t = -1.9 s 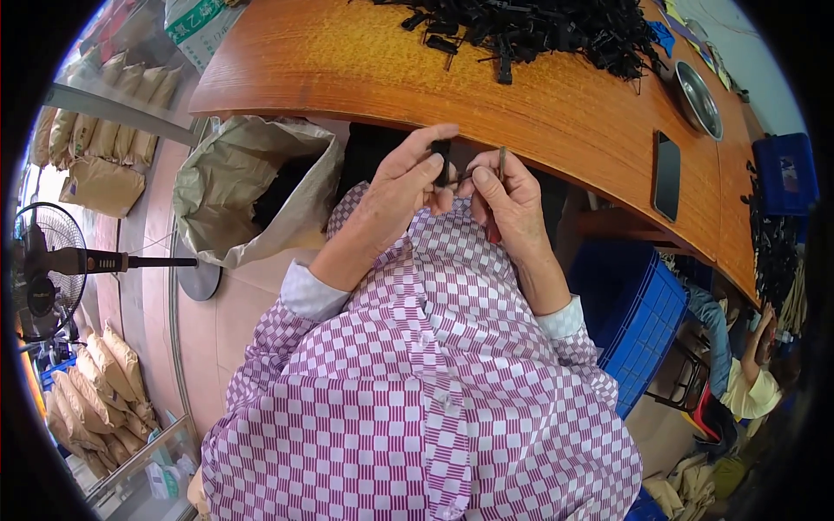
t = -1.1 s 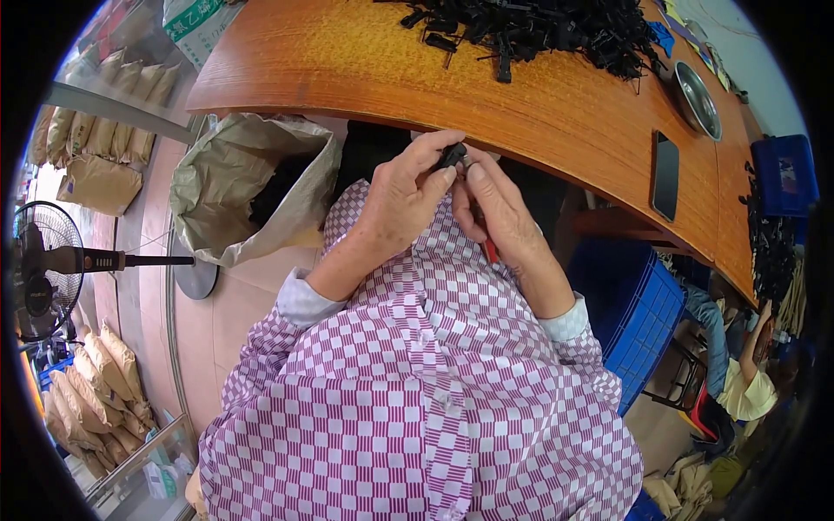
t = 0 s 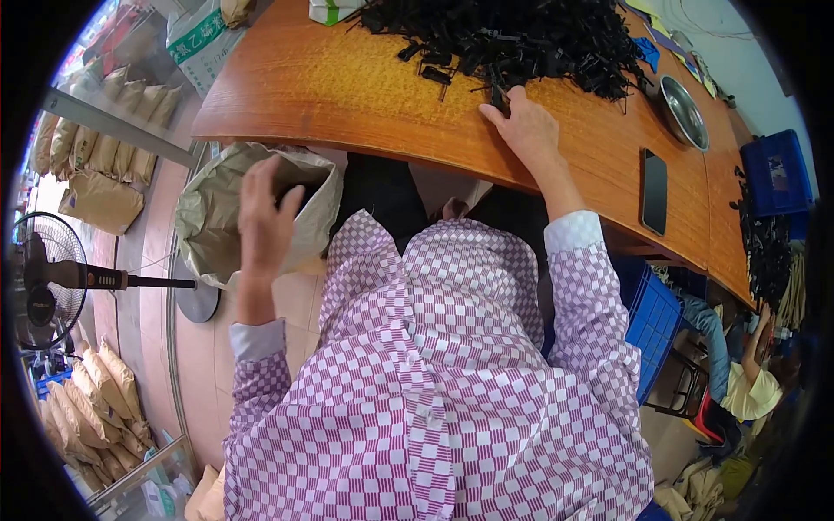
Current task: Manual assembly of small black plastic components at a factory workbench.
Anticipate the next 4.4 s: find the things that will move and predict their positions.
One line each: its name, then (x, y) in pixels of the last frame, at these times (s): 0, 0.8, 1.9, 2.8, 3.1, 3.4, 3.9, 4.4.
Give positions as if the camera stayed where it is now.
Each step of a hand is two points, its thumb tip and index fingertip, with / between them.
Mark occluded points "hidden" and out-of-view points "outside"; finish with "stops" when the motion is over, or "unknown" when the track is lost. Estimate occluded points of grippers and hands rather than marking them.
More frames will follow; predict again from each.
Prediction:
small metal tool with red handle: hidden hidden (448, 208) (481, 219) (484, 228) (455, 213) hidden hidden
small black plastic part: (499, 99) (447, 219) (442, 199) (449, 209) (450, 218) (442, 209) (431, 202) hidden
left hand: (284, 188)/(272, 160) (437, 193)/(465, 192) (428, 208)/(445, 177) (440, 213)/(452, 182) (447, 233)/(457, 195) (443, 224)/(445, 192) (429, 213)/(427, 185) (260, 207)/(248, 181)
right hand: (491, 108)/(513, 104) (475, 216)/(457, 189) (445, 207)/(429, 201) (461, 200)/(458, 199) (458, 212)/(455, 219) (462, 215)/(451, 229) (438, 210)/(434, 216) (453, 99)/(447, 84)

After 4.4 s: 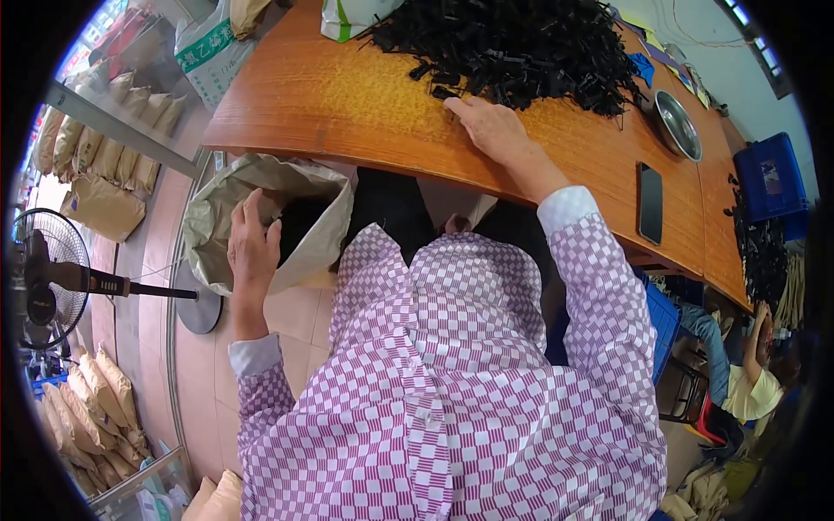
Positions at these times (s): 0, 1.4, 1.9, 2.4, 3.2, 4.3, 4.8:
small metal tool with red handle: hidden hidden hidden (490, 213) (510, 235) (484, 257) (488, 175)
small black plastic part: (446, 94) (485, 216) (471, 219) (457, 194) (483, 227) (477, 205) hidden
left hand: (274, 216)/(264, 189) (477, 233)/(480, 202) (463, 229)/(468, 207) (459, 201)/(464, 184) (480, 235)/(496, 211) (464, 216)/(475, 187) (296, 218)/(289, 190)
right hand: (463, 117)/(457, 102) (498, 222)/(486, 226) (476, 227)/(473, 234) (488, 216)/(477, 217) (486, 223)/(479, 213) (479, 211)/(455, 198) (467, 126)/(471, 114)

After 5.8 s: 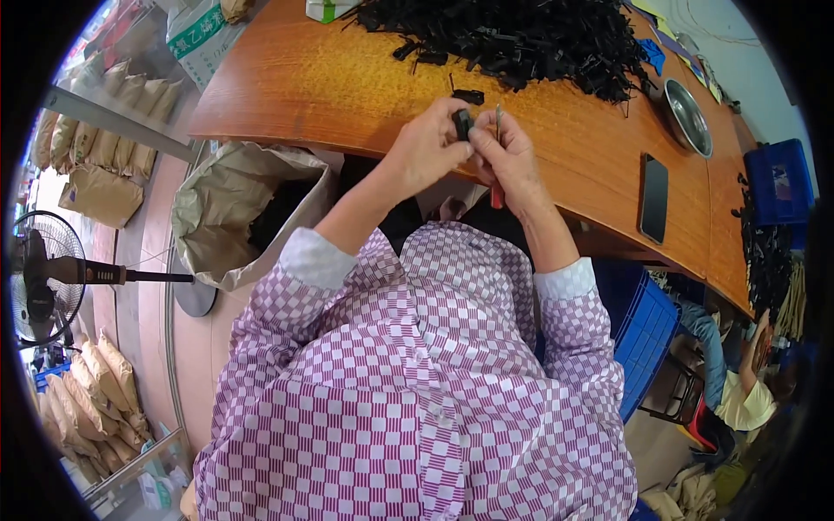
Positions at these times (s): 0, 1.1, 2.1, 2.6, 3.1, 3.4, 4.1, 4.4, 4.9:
small metal tool with red handle: (496, 159) (453, 215) (485, 229) (487, 239) (489, 230) (463, 256) (456, 254) (427, 191) hidden
small black plastic part: (461, 125) (441, 217) (433, 219) (453, 249) (449, 231) (433, 211) (438, 210) hidden hidden
small black plastic part: (468, 96) (468, 96) (468, 96) (468, 96) (468, 96) (468, 96) (468, 96) (468, 96) (453, 120)
left hand: (472, 141)/(471, 124) (446, 222)/(447, 196) (430, 194)/(447, 173) (450, 219)/(457, 216) (456, 229)/(469, 199) (438, 209)/(442, 170) (439, 211)/(449, 178) (389, 196)/(397, 162) (347, 182)/(355, 155)
right hand: (473, 128)/(476, 133) (452, 222)/(451, 226) (475, 202)/(462, 194) (462, 227)/(459, 197) (462, 213)/(454, 194) (465, 205)/(434, 198) (449, 212)/(430, 207) (435, 190)/(426, 189) (467, 132)/(459, 108)

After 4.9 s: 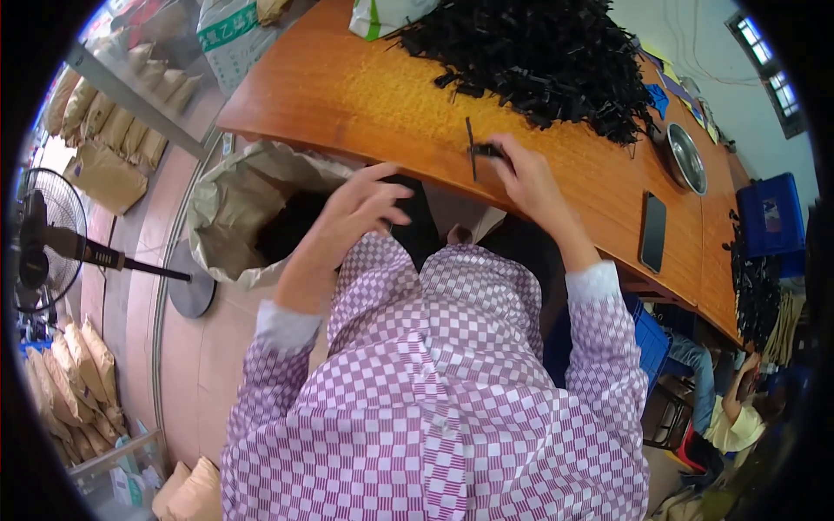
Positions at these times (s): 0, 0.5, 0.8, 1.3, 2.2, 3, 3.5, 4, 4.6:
small metal tool with red handle: hidden hidden hidden hidden hidden (511, 244) (507, 241) (484, 273) (476, 270)
small black plastic part: (489, 150) (474, 247) (477, 239) (471, 238) (460, 233) (470, 239) (473, 245) (475, 220) (464, 212)
left hand: (389, 195)/(393, 171) (469, 235)/(487, 221) (474, 245)/(484, 218) (470, 254)/(473, 220) (458, 241)/(461, 219) (455, 226)/(467, 215) (474, 256)/(488, 232) (462, 230)/(476, 198) (454, 223)/(466, 192)
right hand: (497, 163)/(493, 139) (486, 250)/(476, 225) (483, 258)/(477, 228) (491, 248)/(478, 245) (476, 241)/(466, 240) (477, 244)/(477, 219) (478, 240)/(474, 224) (485, 225)/(456, 222) (466, 219)/(445, 211)

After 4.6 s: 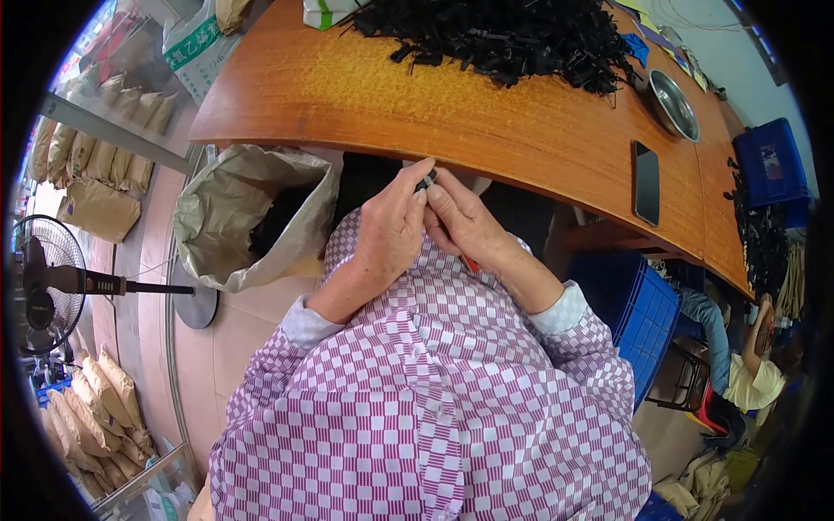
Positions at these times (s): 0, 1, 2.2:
small metal tool with red handle: (452, 238) (509, 126) (468, 235)
small black plastic part: hidden (467, 112) (442, 184)
left hand: (423, 193)/(429, 160) (402, 160)/(401, 118) (439, 203)/(444, 160)
right hand: (432, 187)/(413, 183) (485, 98)/(476, 97) (460, 192)/(436, 178)

